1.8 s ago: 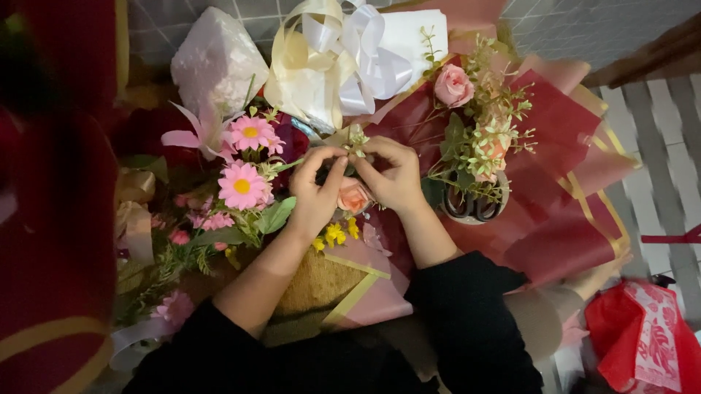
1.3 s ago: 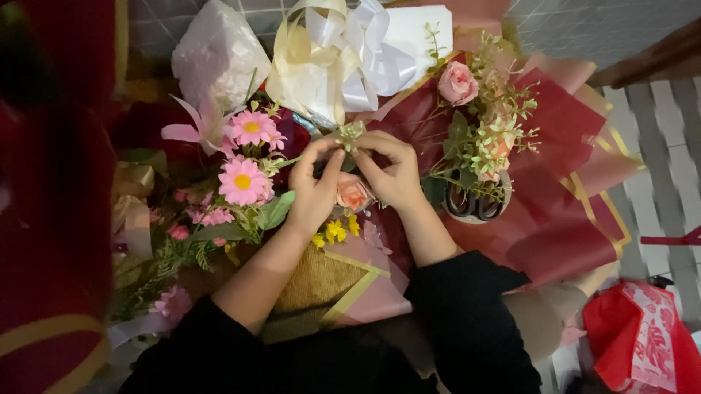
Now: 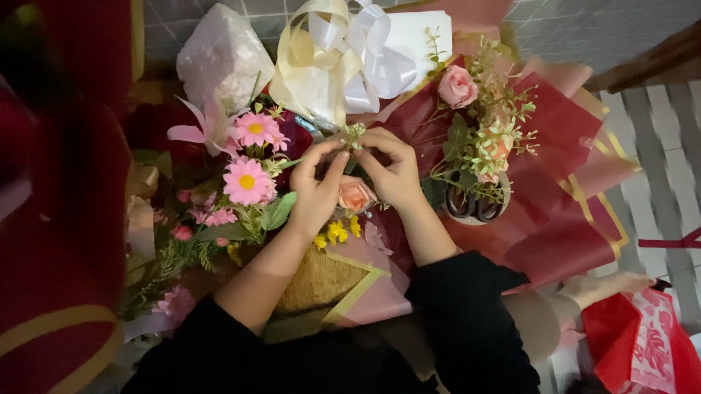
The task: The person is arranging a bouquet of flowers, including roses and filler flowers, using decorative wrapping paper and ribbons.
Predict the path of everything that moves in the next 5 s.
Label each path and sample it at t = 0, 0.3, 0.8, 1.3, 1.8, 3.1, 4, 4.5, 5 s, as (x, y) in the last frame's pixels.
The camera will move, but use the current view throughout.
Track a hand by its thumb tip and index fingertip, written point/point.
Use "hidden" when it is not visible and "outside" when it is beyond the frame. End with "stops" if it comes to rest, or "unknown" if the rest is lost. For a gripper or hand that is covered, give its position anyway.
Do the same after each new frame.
small white-green filler flower sprig: (353, 137) (350, 135) (348, 135) (344, 136) (339, 140) (350, 140) (348, 140) (353, 135) (356, 136)
left hand: (348, 152)/(346, 144) (344, 150)/(345, 143) (341, 147)/(342, 141) (346, 151)/(348, 148) (347, 154)/(351, 158) (344, 152)/(345, 148) (346, 159)/(351, 159) (349, 155)/(348, 148) (346, 152)/(350, 144)

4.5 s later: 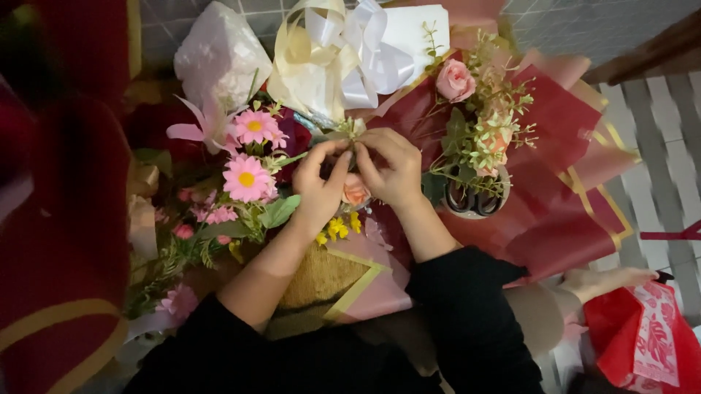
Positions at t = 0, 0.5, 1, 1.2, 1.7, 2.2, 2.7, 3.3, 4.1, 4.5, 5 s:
left hand: (348, 152)/(348, 145) (345, 148)/(349, 141) (346, 151)/(341, 132) (346, 149)/(346, 131) (347, 152)/(349, 137) (346, 151)/(342, 124) (347, 152)/(349, 134) (346, 151)/(347, 139) (345, 149)/(345, 134) (343, 147)/(344, 126) (341, 146)/(348, 133)

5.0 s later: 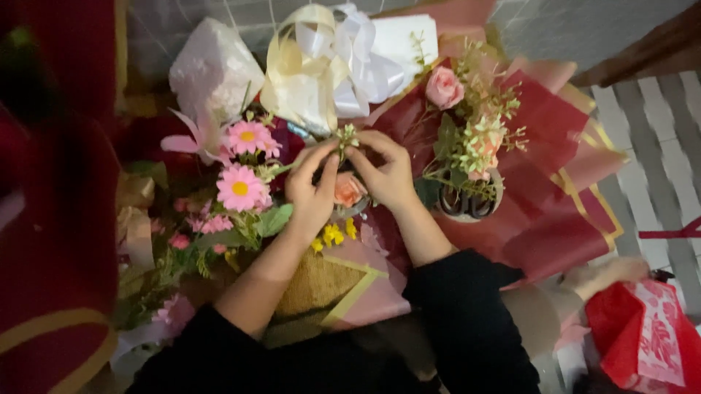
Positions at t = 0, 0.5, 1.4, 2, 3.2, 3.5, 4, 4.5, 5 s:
left hand: (335, 152)/(341, 139) (336, 151)/(337, 145) (335, 151)/(335, 147) (335, 152)/(331, 147) (333, 156)/(334, 146) (333, 157)/(338, 145) (345, 163)/(346, 147) (343, 160)/(345, 144) (329, 155)/(333, 151)

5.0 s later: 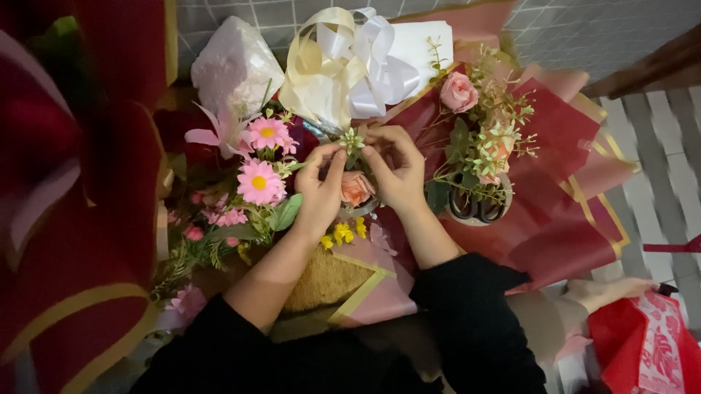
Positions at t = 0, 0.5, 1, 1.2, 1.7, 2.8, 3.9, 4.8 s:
small white-green filler flower sprig: (352, 141) (357, 143) (358, 143) (360, 142) stops

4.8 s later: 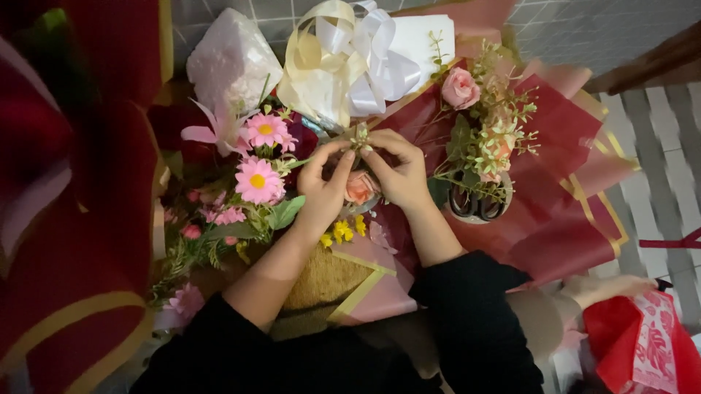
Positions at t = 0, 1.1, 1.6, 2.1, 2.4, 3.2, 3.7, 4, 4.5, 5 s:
right hand: (361, 152)/(361, 146) (358, 152)/(358, 146) (356, 154)/(357, 148) (357, 152)/(356, 147) (361, 148)/(359, 142) (359, 153)/(358, 148) (354, 157)/(356, 150) (352, 157)/(356, 148) (352, 154)/(356, 150) (347, 160)/(353, 149)

